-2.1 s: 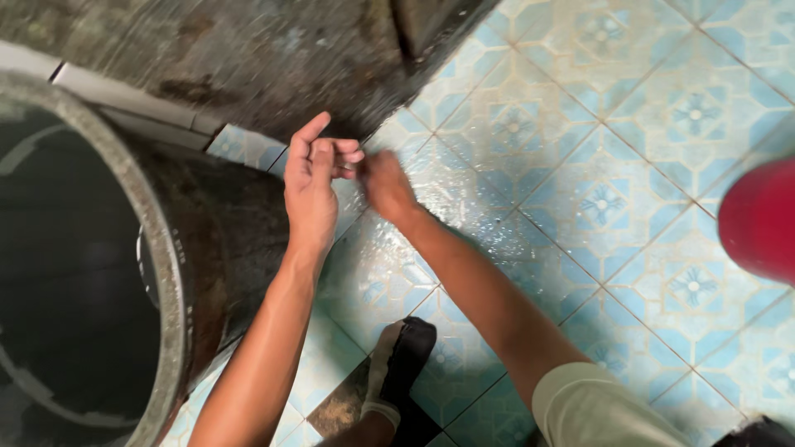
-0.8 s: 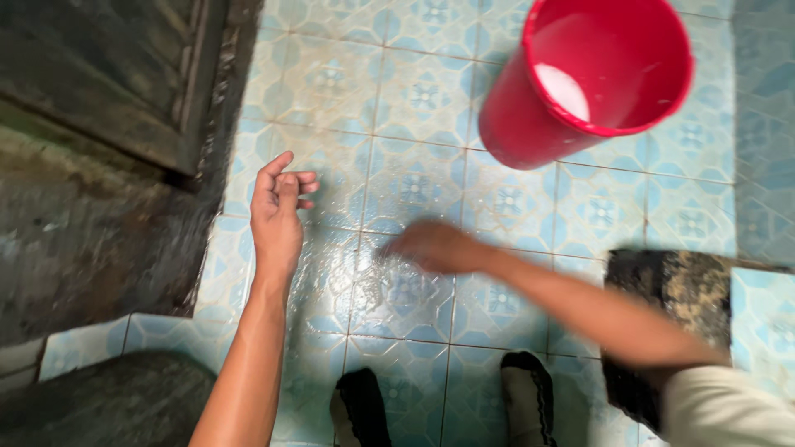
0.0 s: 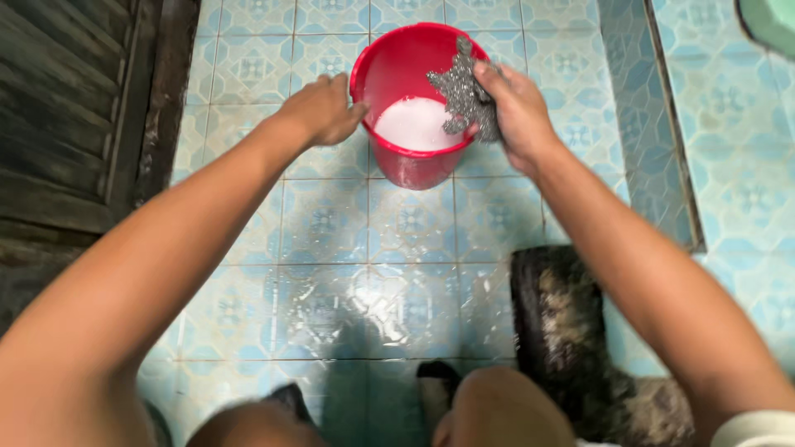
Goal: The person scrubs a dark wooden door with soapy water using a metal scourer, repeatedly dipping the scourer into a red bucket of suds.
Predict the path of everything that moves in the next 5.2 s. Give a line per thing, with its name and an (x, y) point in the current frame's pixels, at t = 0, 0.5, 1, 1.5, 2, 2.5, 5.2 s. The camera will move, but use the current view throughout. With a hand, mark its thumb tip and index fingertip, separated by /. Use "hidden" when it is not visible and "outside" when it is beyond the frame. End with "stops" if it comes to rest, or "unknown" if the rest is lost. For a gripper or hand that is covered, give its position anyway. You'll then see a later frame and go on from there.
red plastic bucket: (416, 104) (397, 97) (366, 71) (308, 54) (248, 86) (248, 142) (309, 387)
steel wool scourer: (465, 92) (452, 84) (369, 46) (307, 55) (307, 125) (321, 198) outside
left hand: (365, 106)/(339, 78) (341, 98)/(335, 85) (328, 88)/(327, 75) (274, 55)/(265, 56) (240, 81)/(229, 91) (218, 188)/(218, 203) (238, 383)/(254, 399)
right hand: (481, 70)/(465, 77) (454, 77)/(449, 77) (366, 61)/(370, 59) (317, 63)/(316, 55) (317, 164)/(312, 166) (328, 215)/(324, 221) outside

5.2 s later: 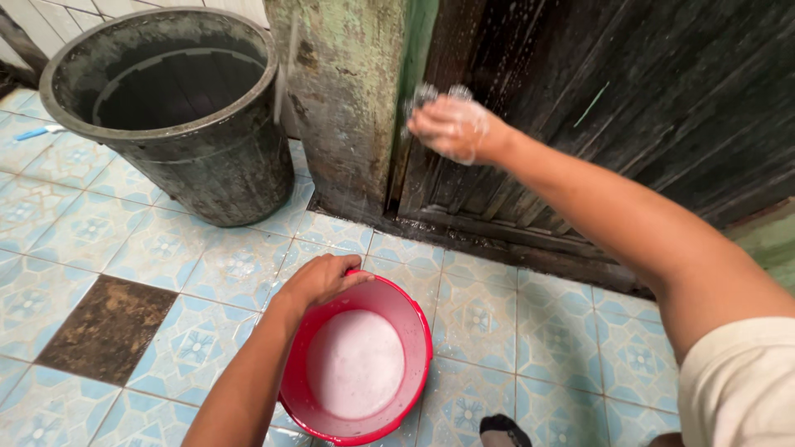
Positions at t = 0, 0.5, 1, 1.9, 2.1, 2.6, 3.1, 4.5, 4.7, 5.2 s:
red plastic bucket: (355, 360) (357, 350) (356, 349) (357, 346) (357, 349) (361, 349) (365, 346) (367, 346) (368, 342) (370, 338)
steel wool scourer: (432, 102) outside outside (477, 58) (465, 40) (452, 49) (452, 84) (427, 193) (433, 210) (456, 177)
left hand: (371, 278)/(351, 280) (370, 274)/(358, 276) (369, 273)/(357, 276) (361, 265)/(351, 268) stops
right hand: (424, 126)/(412, 121) outside outside (478, 85)/(481, 91) (475, 49)/(473, 41) (471, 65)/(465, 44) (462, 97)/(453, 90) (426, 215)/(410, 203) (437, 230)/(420, 217) (496, 112)/(482, 99)

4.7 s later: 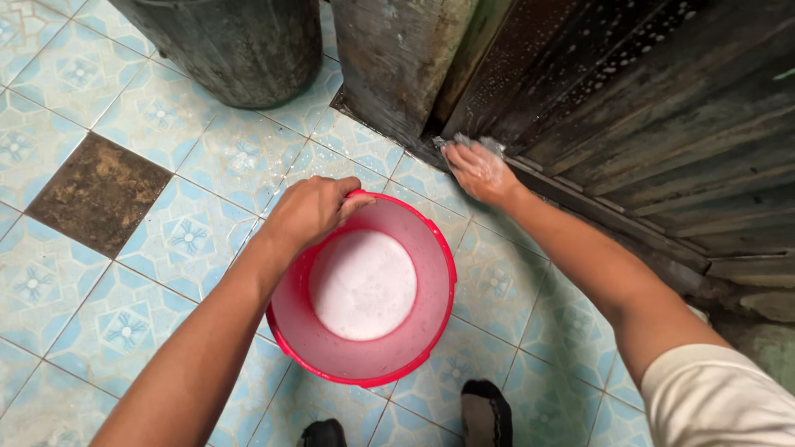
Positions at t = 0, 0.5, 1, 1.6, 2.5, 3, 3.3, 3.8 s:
steel wool scourer: (467, 147) (508, 111) (560, 67) (452, 146) (482, 140) (497, 149) (497, 157) (569, 226)
left hand: (372, 200)/(349, 201) (375, 196)/(348, 199) (381, 202)/(354, 204) (376, 196)/(349, 196) (380, 202)/(352, 201) (382, 205)/(356, 205) (387, 207)/(363, 206) (389, 203)/(365, 206)
right hand: (466, 172)/(450, 151) (601, 30)/(590, 5) (552, 98)/(550, 100) (450, 175)/(435, 162) (467, 166)/(461, 157) (486, 181)/(482, 176) (496, 195)/(492, 187) (574, 230)/(567, 216)

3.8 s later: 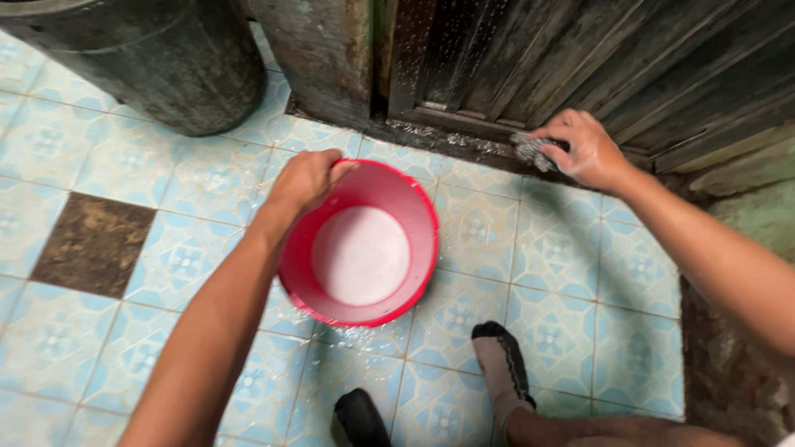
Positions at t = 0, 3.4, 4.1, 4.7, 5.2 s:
red plastic bucket: (358, 243) (400, 240) stops
steel wool scourer: (534, 150) outside (476, 137) (472, 111) (433, 102)
left hand: (357, 163)/(338, 172) (395, 157)/(376, 166) stops
right hand: (540, 153)/(531, 141) outside (484, 161)/(469, 134) (482, 132)/(469, 111) (452, 128)/(439, 104)

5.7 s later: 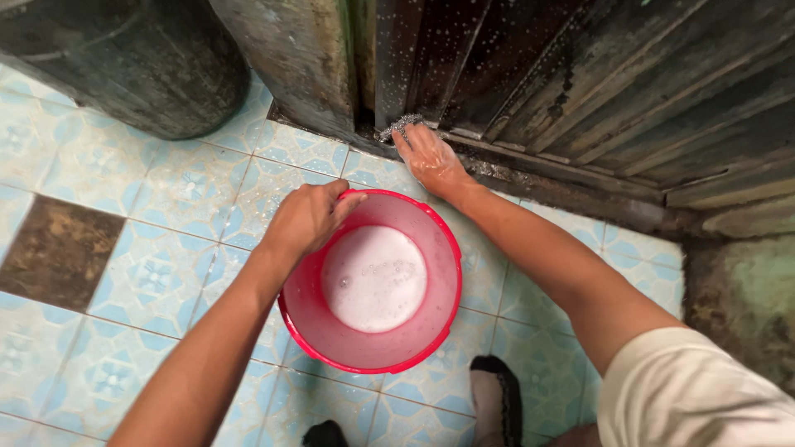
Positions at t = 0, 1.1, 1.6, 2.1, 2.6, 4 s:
red plastic bucket: (370, 281) (369, 280) (366, 282) (367, 282) (378, 281) (474, 281)
steel wool scourer: (401, 128) (483, 155) (452, 148) (386, 131) (572, 195) (437, 281)
left hand: (361, 198)/(341, 205) (360, 195)/(336, 205) (356, 199)/(331, 209) (359, 197)/(335, 205) (380, 197)/(356, 204) (482, 202)/(450, 199)
right hand: (420, 157)/(405, 132) (498, 179)/(485, 166) (475, 178)/(471, 169) (399, 151)/(391, 140) (577, 205)/(572, 193) (419, 294)/(427, 284)

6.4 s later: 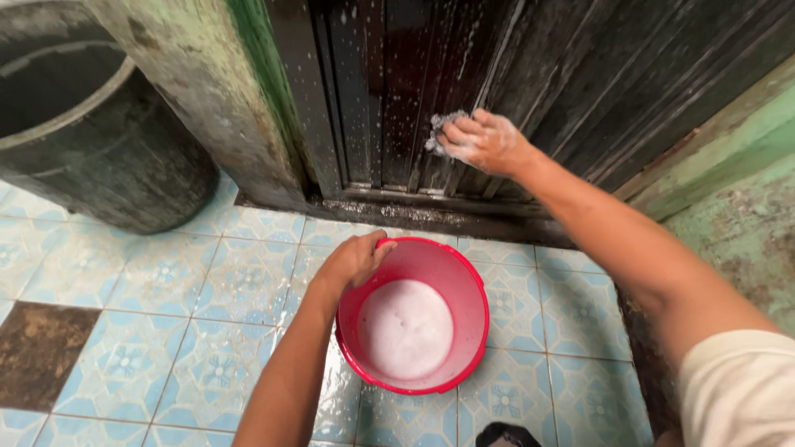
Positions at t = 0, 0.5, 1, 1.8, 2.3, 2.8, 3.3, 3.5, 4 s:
steel wool scourer: (445, 133) outside (449, 56) (439, 122) (441, 119) (429, 184) (422, 191) (433, 191) (454, 194)
right hand: (474, 101)/(460, 98) (462, 19)/(461, 8) (466, 22)/(464, 22) (447, 145)/(451, 148) (438, 134)/(431, 125) (443, 202)/(432, 192) (436, 199)/(424, 187) (441, 204)/(429, 191) (468, 212)/(456, 207)

